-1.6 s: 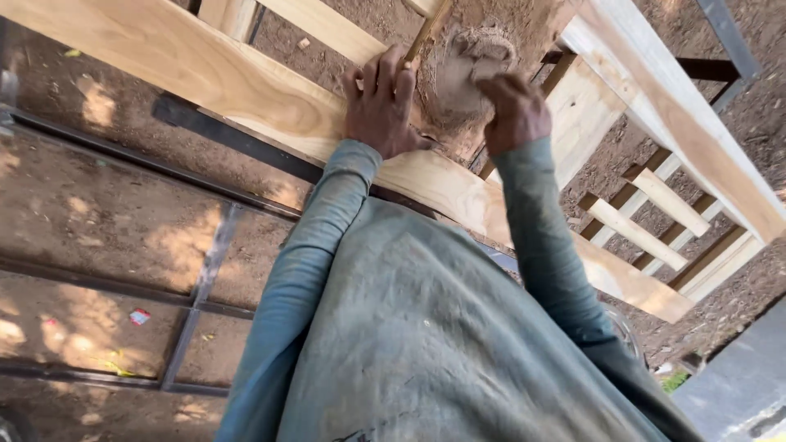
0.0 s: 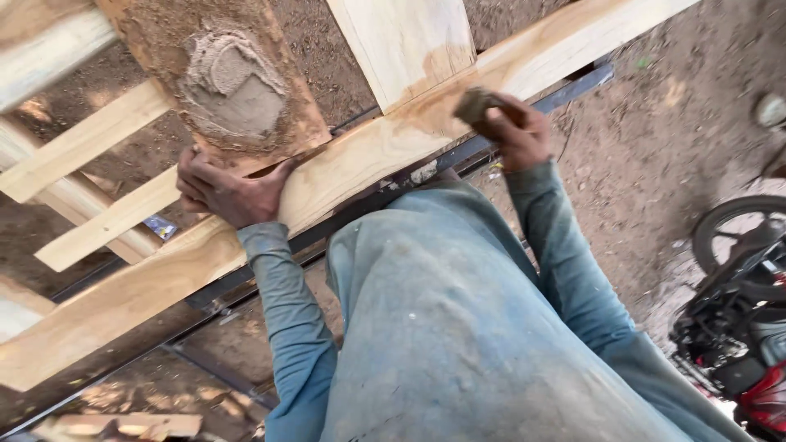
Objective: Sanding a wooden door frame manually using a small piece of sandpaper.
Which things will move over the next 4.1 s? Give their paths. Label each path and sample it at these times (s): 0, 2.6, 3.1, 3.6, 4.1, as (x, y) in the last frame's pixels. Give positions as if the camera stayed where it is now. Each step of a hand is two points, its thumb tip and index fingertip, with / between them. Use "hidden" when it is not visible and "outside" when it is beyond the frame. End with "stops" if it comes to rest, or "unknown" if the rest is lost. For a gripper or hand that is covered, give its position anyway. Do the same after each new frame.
small brown putty scraper: (476, 107) (462, 106) (441, 104) (455, 144) (473, 147)
plywood board with a mound of wood filler: (216, 61) (198, 68) stops
right hand: (488, 115)/(479, 97) (481, 113)/(457, 100) (454, 122)/(433, 105) (449, 141)/(433, 124) (472, 136)/(471, 134)

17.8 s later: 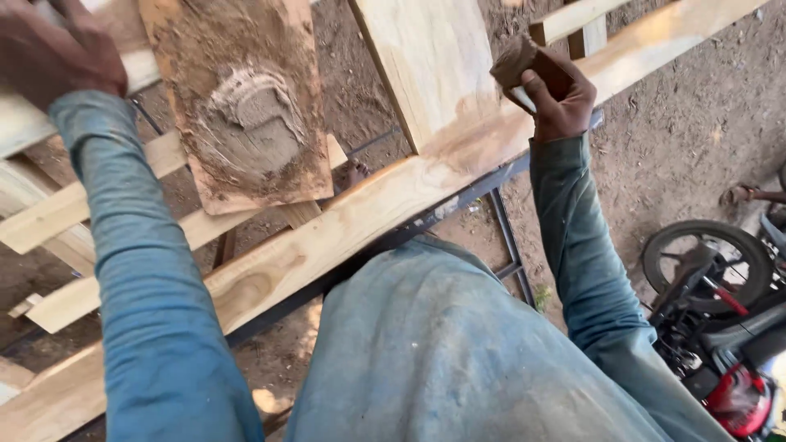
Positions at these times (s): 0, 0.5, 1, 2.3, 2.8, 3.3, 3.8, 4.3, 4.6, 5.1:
small brown putty scraper: (526, 66) (569, 96) (579, 205) (718, 109) outside outside outside outside outside outside
left hand: outside/(47, 3) (44, 10)/(51, 5) (19, 4)/(26, 19) (561, 88)/(543, 58) (518, 26)/(478, 50) (502, 50)/(474, 56) (514, 35)/(486, 52) (533, 30)/(495, 54) (510, 43)/(481, 82) (522, 25)/(480, 56)
right hand: (528, 74)/(535, 51) (578, 101)/(590, 80) (584, 207)/(594, 193) (725, 118)/(723, 103) outside outside outside outside outside outside

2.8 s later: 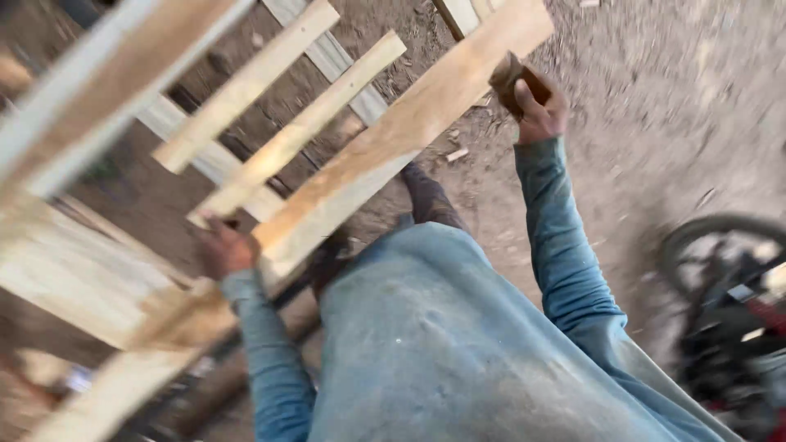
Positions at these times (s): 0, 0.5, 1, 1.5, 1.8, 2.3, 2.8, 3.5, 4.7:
small brown putty scraper: (516, 82) (491, 13) (495, 10) (526, 23) (519, 1) outside (476, 37) outside outside
left hand: (206, 209)/(204, 221) (211, 224)/(188, 235) (205, 217)/(205, 225) (213, 212)/(214, 225) (213, 219)/(223, 242) (210, 206)/(204, 228) (209, 208)/(201, 226) (207, 214)/(209, 228) (196, 209)/(197, 226)
right hand: (520, 89)/(523, 70) (506, 29)/(481, 24) (514, 26)/(491, 15) (532, 29)/(520, 26) (540, 25)/(517, 8) outside (489, 43)/(476, 38) outside outside

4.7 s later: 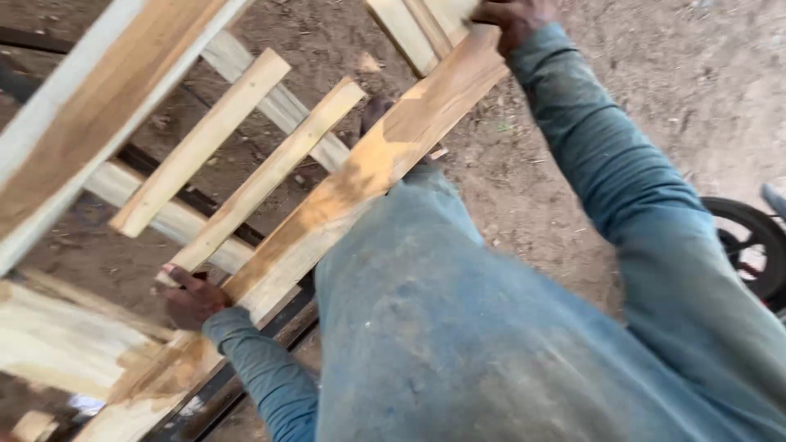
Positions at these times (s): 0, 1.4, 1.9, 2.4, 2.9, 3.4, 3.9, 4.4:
small brown putty scraper: (476, 17) (475, 62) (466, 12) (461, 83) (448, 63) (466, 60) (512, 57) (460, 43)
left hand: (163, 268)/(168, 277) (162, 261)/(171, 269) (160, 259)/(175, 267) (161, 267)/(178, 273) (163, 265)/(185, 273) (158, 267)/(173, 269) (157, 267)/(174, 269) (158, 273)/(181, 280)
right hand: (504, 17)/(474, 12) (494, 81)/(467, 73) (466, 7)/outside (475, 79)/(448, 76) (468, 73)/(443, 74) (473, 61)/(464, 56) (503, 54)/(494, 44) (455, 40)/(458, 51)

